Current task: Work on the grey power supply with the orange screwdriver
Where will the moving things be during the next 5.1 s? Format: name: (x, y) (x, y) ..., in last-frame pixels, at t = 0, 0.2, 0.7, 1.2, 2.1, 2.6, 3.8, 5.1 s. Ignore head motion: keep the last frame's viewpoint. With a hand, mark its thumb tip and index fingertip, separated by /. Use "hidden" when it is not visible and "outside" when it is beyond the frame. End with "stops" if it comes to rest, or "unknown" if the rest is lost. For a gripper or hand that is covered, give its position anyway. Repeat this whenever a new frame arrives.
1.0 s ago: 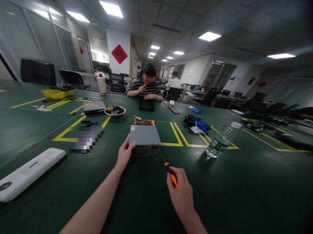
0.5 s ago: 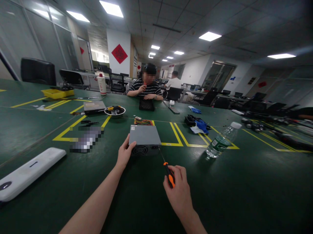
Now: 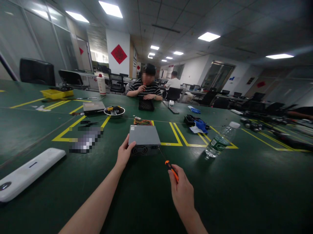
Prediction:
right hand: (171, 172)/(172, 167) (169, 174)/(171, 168) (170, 174)/(172, 167) (169, 174)/(171, 168) (169, 175)/(167, 172) (172, 174)/(171, 171) (171, 175)/(172, 169) (173, 174)/(174, 171)

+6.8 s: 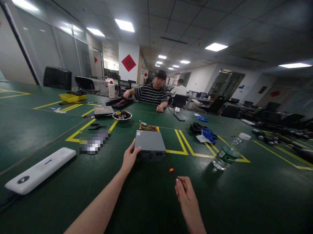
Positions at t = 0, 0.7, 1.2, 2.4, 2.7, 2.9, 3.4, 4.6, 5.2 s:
orange and black screwdriver: (174, 174) (173, 175) (173, 175) (173, 177) (172, 176) (171, 175) (170, 175) stops
left hand: (139, 147)/(135, 139) (146, 150)/(146, 144) (144, 150)/(146, 146) stops
right hand: (177, 180)/(175, 183) (176, 181)/(174, 181) (176, 183)/(174, 181) (175, 177)/(173, 178) (174, 176)/(172, 177) (173, 177)/(171, 176) (167, 176)/(170, 176) (168, 176)/(168, 175) (170, 175)/(167, 174)

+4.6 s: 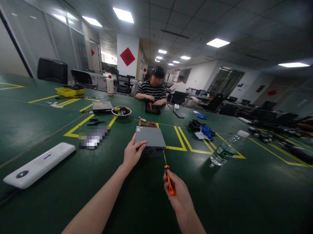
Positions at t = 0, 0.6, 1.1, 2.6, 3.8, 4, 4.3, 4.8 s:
orange and black screwdriver: (168, 172) (169, 172) (174, 170) (170, 171) stops
left hand: (144, 146)/(145, 142) (144, 146)/(145, 142) (144, 146)/(145, 142) (144, 146)/(145, 142) (144, 146)/(146, 142) (144, 146)/(146, 142) (144, 146)/(145, 141) (141, 142)/(136, 134)
right hand: (168, 171)/(168, 170) (170, 170)/(167, 169) (172, 166)/(174, 172) (166, 167)/(167, 169) (168, 168)/(165, 169) (168, 167)/(163, 168) (166, 168)/(167, 168) (169, 168)/(167, 169)

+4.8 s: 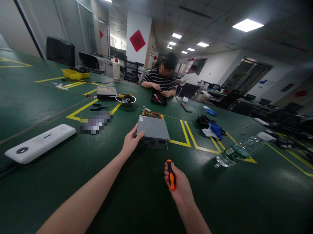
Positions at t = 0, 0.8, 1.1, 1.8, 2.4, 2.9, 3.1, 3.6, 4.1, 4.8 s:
orange and black screwdriver: (170, 166) (170, 166) (171, 165) (169, 164) (168, 162) (165, 162) stops
left hand: (143, 132)/(138, 123) (142, 132)/(138, 123) (142, 133)/(138, 123) (144, 136)/(143, 128) stops
right hand: (170, 163)/(167, 163) (170, 163)/(168, 164) (172, 166)/(172, 163) (170, 169)/(169, 165) (169, 166)/(168, 162) (166, 173)/(164, 162) (166, 171)/(165, 162) (166, 173)/(165, 162) (164, 171)/(164, 163) (164, 169)/(166, 161)

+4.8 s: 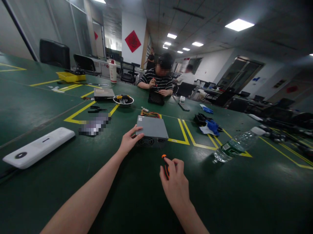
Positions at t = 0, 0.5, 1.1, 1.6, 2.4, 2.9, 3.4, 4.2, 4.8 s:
left hand: (142, 135)/(142, 128) (142, 134)/(138, 123) (141, 134)/(137, 123) (141, 134)/(137, 123) (142, 134)/(139, 125) (142, 134)/(141, 126) stops
right hand: (164, 166)/(165, 159) (162, 168)/(165, 161) (161, 170)/(164, 163) (162, 169)/(165, 163) (162, 169)/(163, 162) (164, 168)/(164, 161) (166, 165)/(166, 160) (166, 160)/(163, 163) (167, 160)/(168, 162)

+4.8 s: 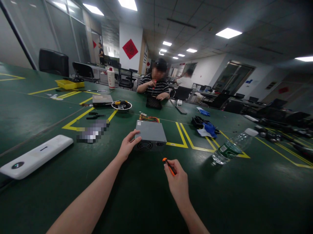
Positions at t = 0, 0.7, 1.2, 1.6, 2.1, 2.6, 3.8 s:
orange and black screwdriver: (166, 162) (162, 166) (162, 162) (161, 163) (162, 163) (160, 159) (163, 163)
right hand: (166, 164)/(166, 166) (162, 161)/(161, 164) (162, 163)/(161, 163) (162, 165)/(161, 160) (163, 161)/(160, 163) (161, 165)/(159, 160) (161, 161)/(159, 167)

